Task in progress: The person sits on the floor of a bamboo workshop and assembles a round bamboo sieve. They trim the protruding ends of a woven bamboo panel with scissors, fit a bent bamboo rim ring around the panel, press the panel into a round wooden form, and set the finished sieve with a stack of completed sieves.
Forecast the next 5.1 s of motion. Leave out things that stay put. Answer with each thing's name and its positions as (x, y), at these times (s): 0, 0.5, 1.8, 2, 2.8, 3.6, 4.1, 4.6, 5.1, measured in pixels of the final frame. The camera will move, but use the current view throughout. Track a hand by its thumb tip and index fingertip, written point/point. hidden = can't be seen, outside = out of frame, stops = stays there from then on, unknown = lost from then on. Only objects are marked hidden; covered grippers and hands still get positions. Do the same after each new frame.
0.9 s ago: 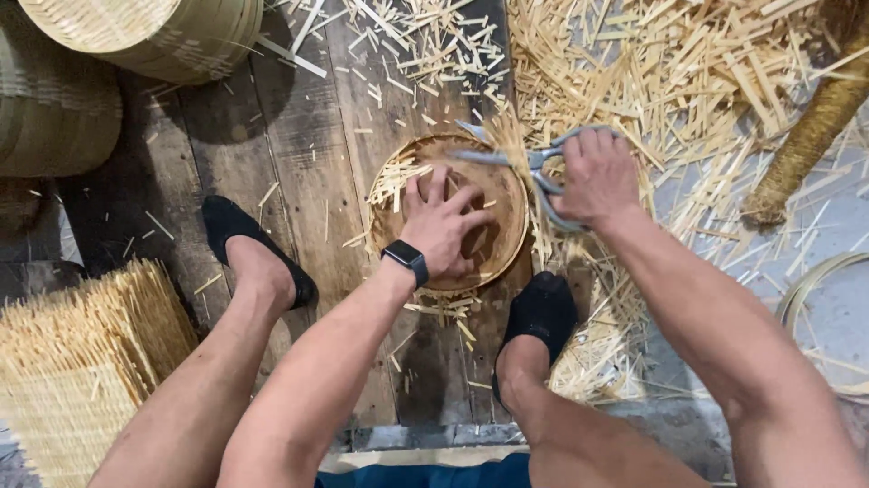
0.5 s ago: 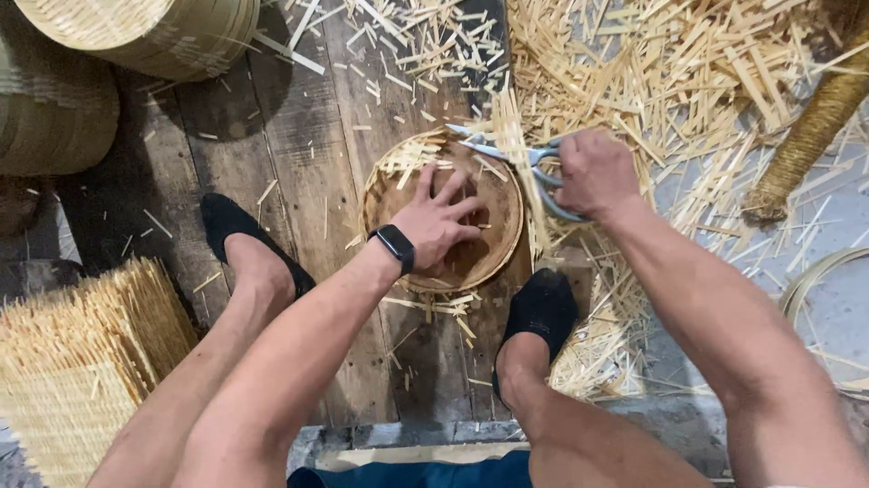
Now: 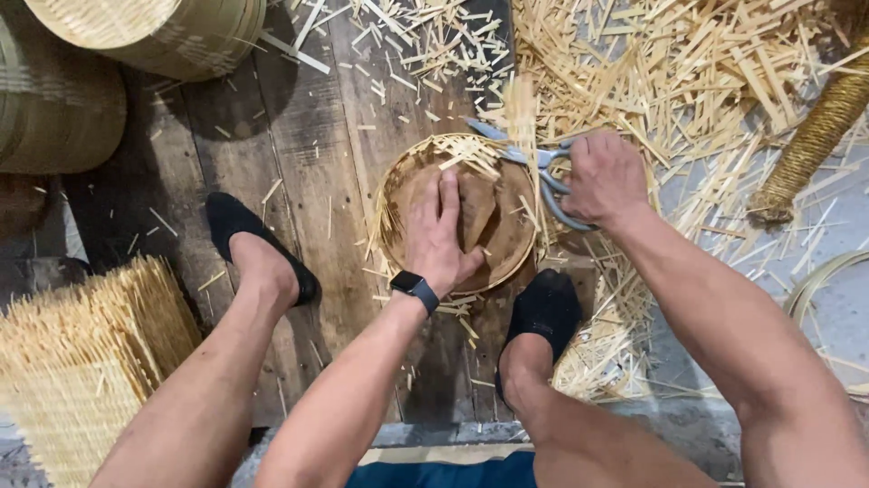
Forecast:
grey-handled metal scissors: (535, 159) (543, 163) (544, 157) (536, 161) (546, 159) (691, 200) (722, 99) (656, 138) (656, 138)
round woven bamboo sieve: (456, 214) (450, 216) (448, 216) (453, 224) (444, 216) (472, 218) (469, 231) stops
round wooden form: (459, 217) (453, 219) (451, 218) (455, 226) (447, 218) (472, 220) (469, 233) stops
left hand: (478, 253)/(446, 171) (458, 255)/(451, 170) (474, 262)/(458, 180) (464, 275)/(474, 189) (459, 265)/(470, 179) (451, 182)/(408, 152) (488, 191)/(479, 149) (496, 194)/(482, 153) (429, 154)/(423, 145)
right hand: (580, 179)/(590, 162) (583, 174)/(593, 164) (570, 174)/(588, 167) (548, 174)/(580, 154) (576, 171)/(591, 160) (683, 222)/(703, 220) (703, 122)/(728, 132) (527, 217)/(535, 217) (529, 232)/(536, 229)

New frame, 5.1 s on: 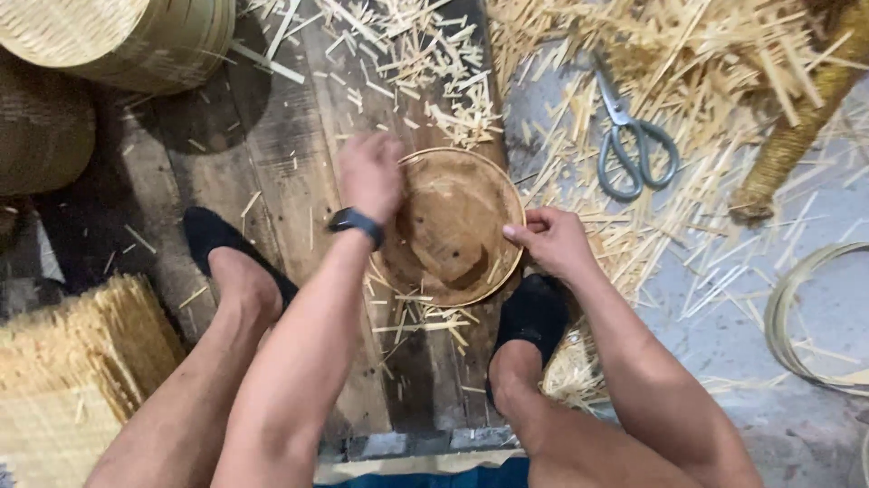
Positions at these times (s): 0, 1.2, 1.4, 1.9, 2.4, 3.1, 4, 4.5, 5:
round woven bamboo sieve: (445, 226) (448, 214) (447, 202) (421, 177) (456, 155) (287, 173) (408, 183) (405, 175) (258, 18)
round wooden form: (447, 229) (440, 224) (441, 213) (416, 201) (445, 210) (439, 222) (437, 304) stops
left hand: (404, 154)/(399, 145) (395, 251)/(407, 257) (419, 264)/(430, 260) (379, 256)/(371, 264) (412, 173)/(414, 157) (146, 193)/(207, 187) (320, 206)/(335, 199) (375, 239)/(345, 206) (255, 139)/(273, 125)
right hand: (509, 227)/(516, 224) (509, 242)/(502, 251) (504, 240)/(496, 240) (467, 233)/(525, 164) (431, 222)/(490, 157) (527, 213)/(496, 195) (497, 207)/(505, 181) (522, 217)/(521, 198) (512, 259)/(511, 250)

